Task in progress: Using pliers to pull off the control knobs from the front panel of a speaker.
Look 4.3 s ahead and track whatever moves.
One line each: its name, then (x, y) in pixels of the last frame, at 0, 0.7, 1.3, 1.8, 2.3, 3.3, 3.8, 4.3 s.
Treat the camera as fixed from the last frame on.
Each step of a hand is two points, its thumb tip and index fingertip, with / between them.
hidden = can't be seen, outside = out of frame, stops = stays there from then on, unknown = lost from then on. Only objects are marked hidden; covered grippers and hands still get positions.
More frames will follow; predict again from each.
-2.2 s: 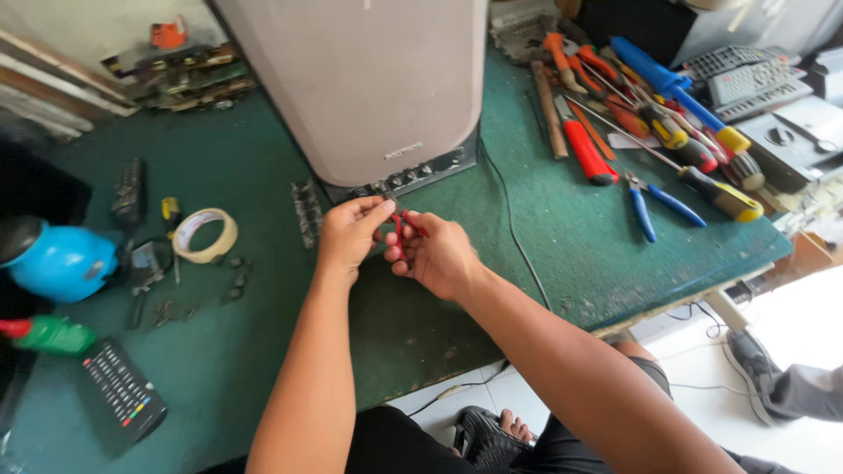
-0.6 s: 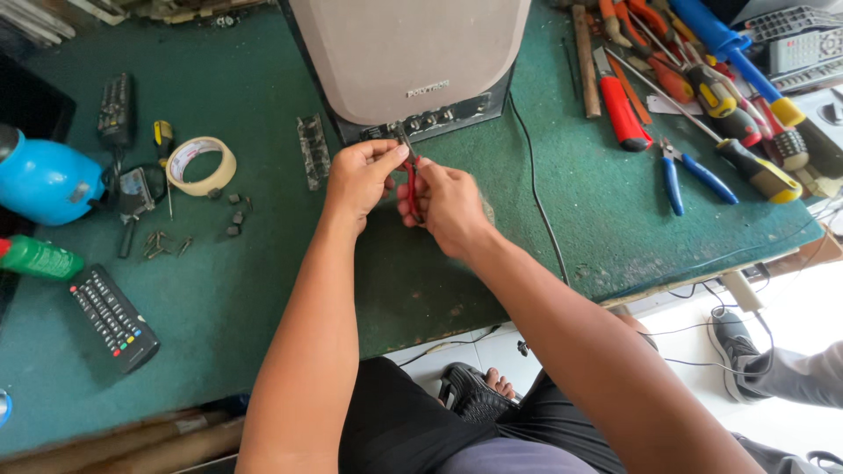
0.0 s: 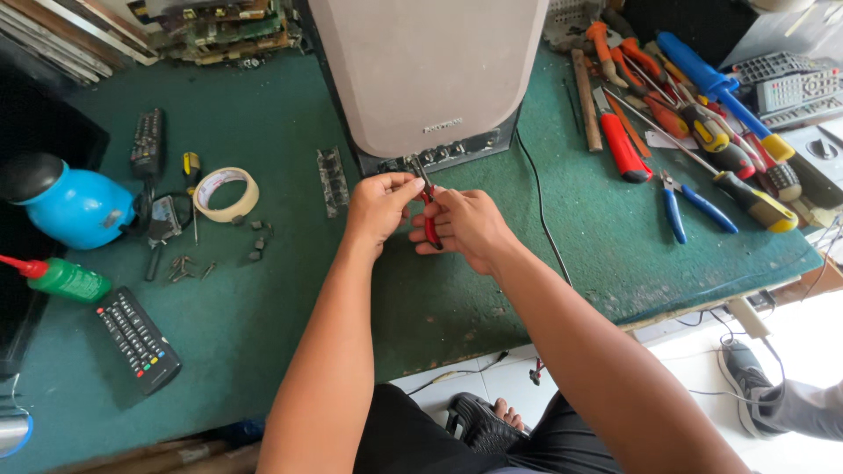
red-handled needle-nose pliers: (429, 200) (425, 185) (428, 204) (427, 198) (423, 184) (431, 197) (434, 199) (431, 188)
right hand: (434, 192)/(426, 215) (430, 203)/(437, 207) (438, 195)/(431, 217) (438, 191)/(427, 210) (420, 191)/(419, 220) (449, 191)/(435, 208) (449, 189)/(435, 206) (427, 205)/(444, 211)

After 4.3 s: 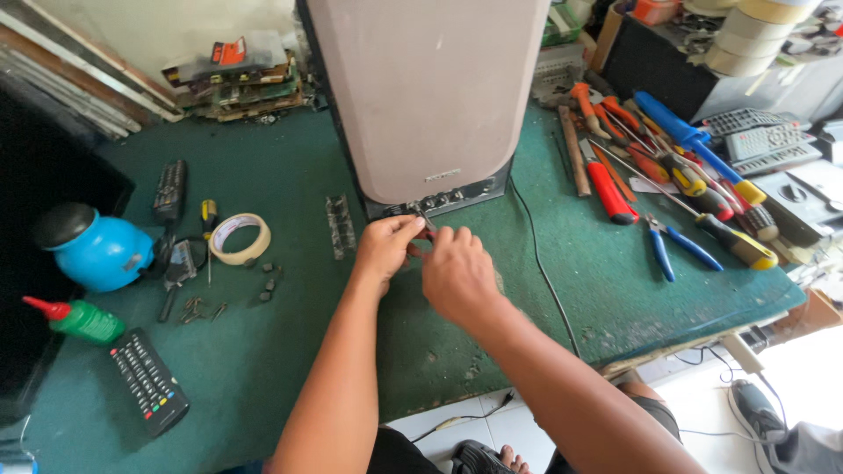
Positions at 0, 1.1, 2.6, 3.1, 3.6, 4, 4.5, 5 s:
right hand: (426, 247)/(442, 253) (422, 252)/(442, 250) (419, 256)/(441, 257) (444, 237)/(435, 252) (420, 247)/(441, 248) (440, 243)/(430, 257) (438, 239)/(427, 254) (421, 240)/(429, 252)

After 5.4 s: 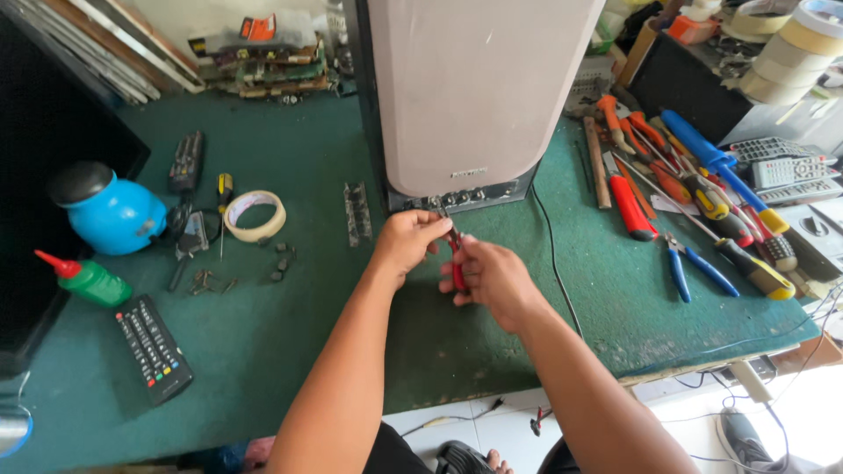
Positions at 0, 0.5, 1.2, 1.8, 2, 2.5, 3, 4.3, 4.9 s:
red-handled needle-nose pliers: (456, 246) (455, 239) (450, 223) (456, 232) (457, 225) (458, 235) stops
left hand: (449, 222)/(444, 218) (448, 214)/(441, 211) (452, 212)/(455, 218) (456, 203)/(456, 214) (452, 205)/(453, 218) stops
right hand: (466, 236)/(457, 257) (468, 232)/(454, 250) (435, 247)/(453, 241) (472, 227)/(468, 241) (454, 241)/(470, 237) (477, 225)/(473, 240) (434, 255)/(467, 245) (466, 231)/(463, 244) (461, 227)/(459, 237)

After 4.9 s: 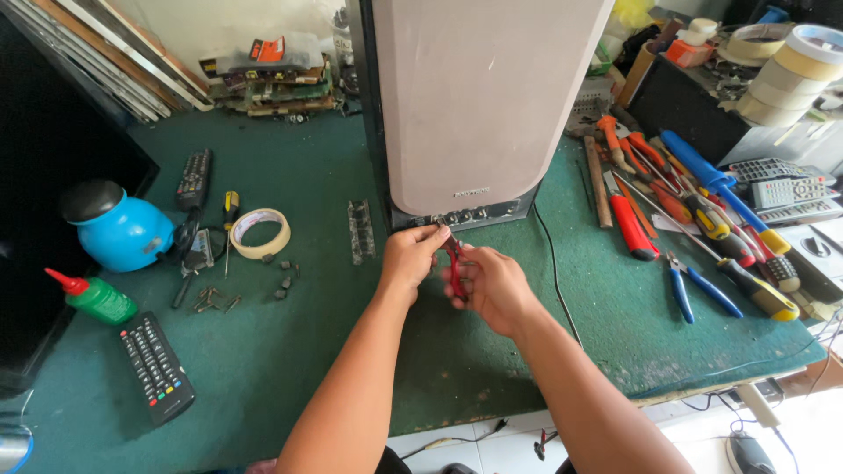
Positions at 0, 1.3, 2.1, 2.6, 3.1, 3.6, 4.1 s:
red-handled needle-nose pliers: (453, 255) (503, 272) (507, 270) (508, 269) (513, 265) (493, 268) (473, 252)
left hand: (449, 227)/(442, 226) (333, 226)/(333, 222) (345, 231)/(346, 231) (348, 236)/(348, 236) (358, 239)/(356, 239) (348, 219)/(342, 219) (463, 235)/(455, 230)
right hand: (461, 246)/(459, 256) (513, 287)/(515, 277) (516, 286)/(518, 273) (517, 284)/(518, 273) (522, 276)/(522, 269) (507, 261)/(496, 267) (484, 244)/(471, 254)

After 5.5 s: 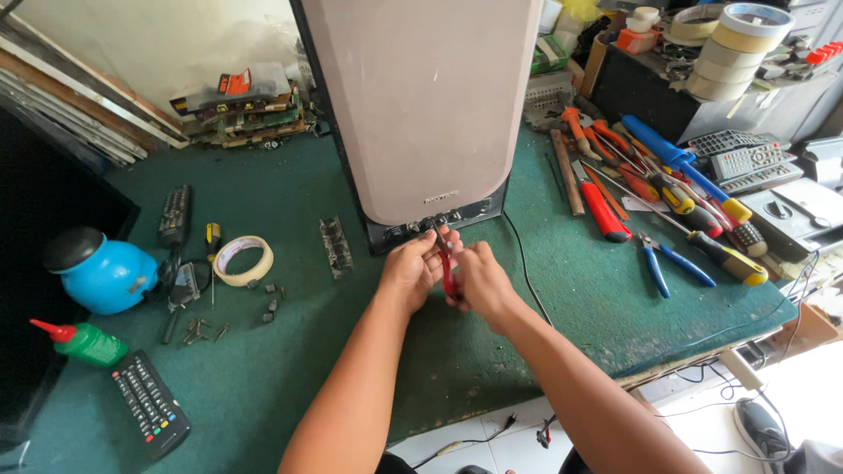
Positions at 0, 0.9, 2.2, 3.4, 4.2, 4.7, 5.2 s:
right hand: (454, 249)/(461, 261) (440, 270)/(459, 262) (462, 246)/(452, 264) (458, 241)/(452, 258) (457, 255)/(451, 266) (460, 258)/(446, 271) (461, 256)/(453, 267)

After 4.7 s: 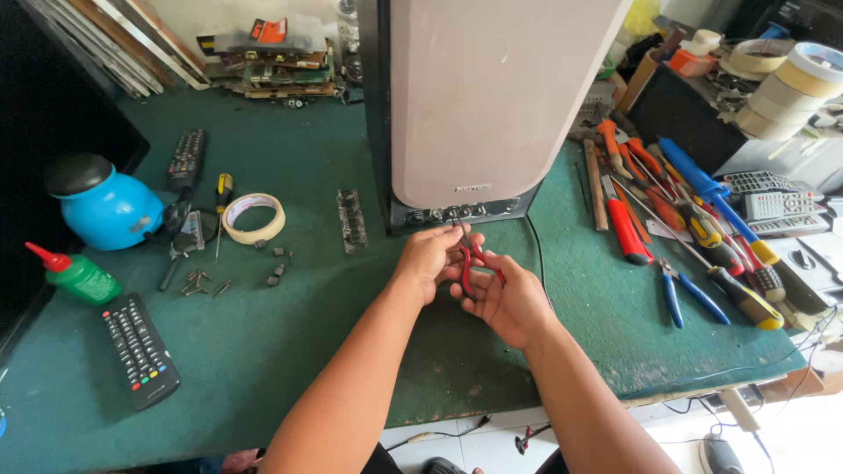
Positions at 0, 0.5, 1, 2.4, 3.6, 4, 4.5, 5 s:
red-handled needle-nose pliers: (468, 255) (473, 252) (472, 251) (512, 280) (495, 258) (493, 251) (492, 237) (496, 247)
left hand: (464, 229)/(470, 222) (468, 228)/(473, 219) (471, 225)/(475, 215) (342, 233)/(347, 231) (491, 238)/(489, 236) (482, 235)/(482, 228) (485, 219)/(485, 227) (486, 223)/(497, 219)
right hand: (484, 252)/(468, 263) (486, 251)/(475, 260) (485, 248)/(483, 255) (523, 273)/(527, 281) (507, 257)/(496, 261) (505, 250)/(495, 254) (488, 248)/(496, 243) (525, 239)/(519, 255)

